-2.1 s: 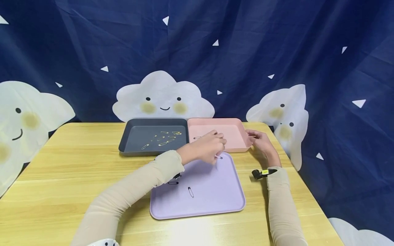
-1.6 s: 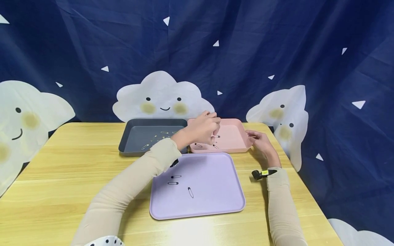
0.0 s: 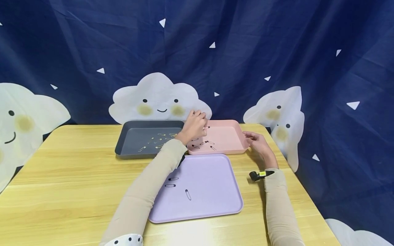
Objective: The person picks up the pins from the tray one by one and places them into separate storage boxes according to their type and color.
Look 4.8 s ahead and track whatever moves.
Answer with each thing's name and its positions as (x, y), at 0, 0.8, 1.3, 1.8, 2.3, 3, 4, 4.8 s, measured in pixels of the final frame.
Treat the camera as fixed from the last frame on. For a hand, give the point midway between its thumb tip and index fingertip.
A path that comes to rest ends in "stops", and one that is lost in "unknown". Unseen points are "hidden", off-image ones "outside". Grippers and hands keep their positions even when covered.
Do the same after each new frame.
black safety pin: (207, 128) (207, 130) (207, 132) (206, 134) (205, 135) stops
left hand: (203, 128) (202, 130) (202, 132) (203, 133) (203, 133) (200, 130) (183, 144) (172, 176)

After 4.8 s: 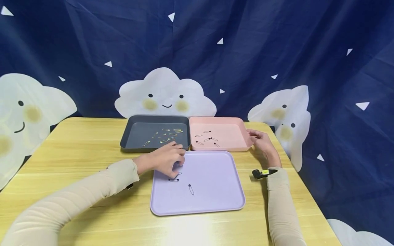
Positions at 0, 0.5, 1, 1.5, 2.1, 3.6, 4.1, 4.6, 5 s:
black safety pin: (178, 174) (178, 172) (179, 171) (179, 170) (179, 170) (195, 153) (211, 140) (220, 133) (221, 132)
left hand: (176, 171) (175, 173) (174, 173) (175, 171) (174, 172) (193, 153) (206, 140) (216, 134) (217, 132)

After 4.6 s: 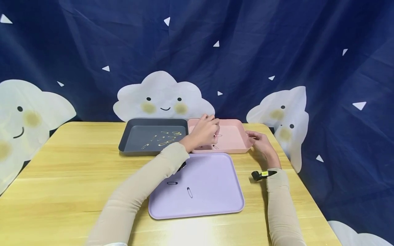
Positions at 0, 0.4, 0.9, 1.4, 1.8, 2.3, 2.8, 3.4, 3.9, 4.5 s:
black safety pin: (218, 135) (219, 134) (223, 135) (223, 144) (222, 146) stops
left hand: (214, 136) (215, 134) (218, 136) (220, 142) (220, 141) (217, 138) (207, 140) (194, 158) (186, 174) (185, 189)

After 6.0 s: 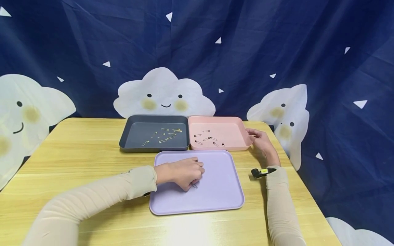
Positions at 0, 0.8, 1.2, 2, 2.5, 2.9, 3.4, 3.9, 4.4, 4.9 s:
black safety pin: (194, 185) (195, 185) (195, 184) (198, 181) (202, 172) (208, 157) (214, 140) (222, 129) stops
left hand: (188, 184) (188, 185) (188, 185) (191, 182) (196, 172) (202, 157) (208, 139) (216, 129) stops

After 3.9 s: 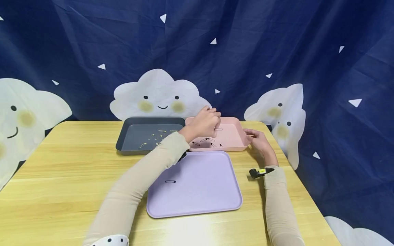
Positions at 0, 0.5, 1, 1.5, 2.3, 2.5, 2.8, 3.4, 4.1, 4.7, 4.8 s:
left hand: (213, 130) (215, 127) (215, 130) (216, 132) (217, 133) (216, 132) (214, 131) (205, 133) (184, 160) (172, 179) (171, 181)

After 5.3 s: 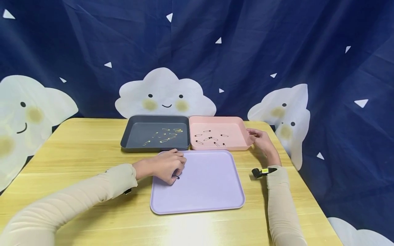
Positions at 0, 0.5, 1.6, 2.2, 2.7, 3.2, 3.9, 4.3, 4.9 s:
black safety pin: (175, 177) (177, 176) (187, 163) (202, 141) (217, 127) (223, 123) (220, 126) (218, 128) (217, 130)
left hand: (172, 179) (173, 178) (184, 164) (199, 142) (214, 128) (220, 124) (216, 127) stops

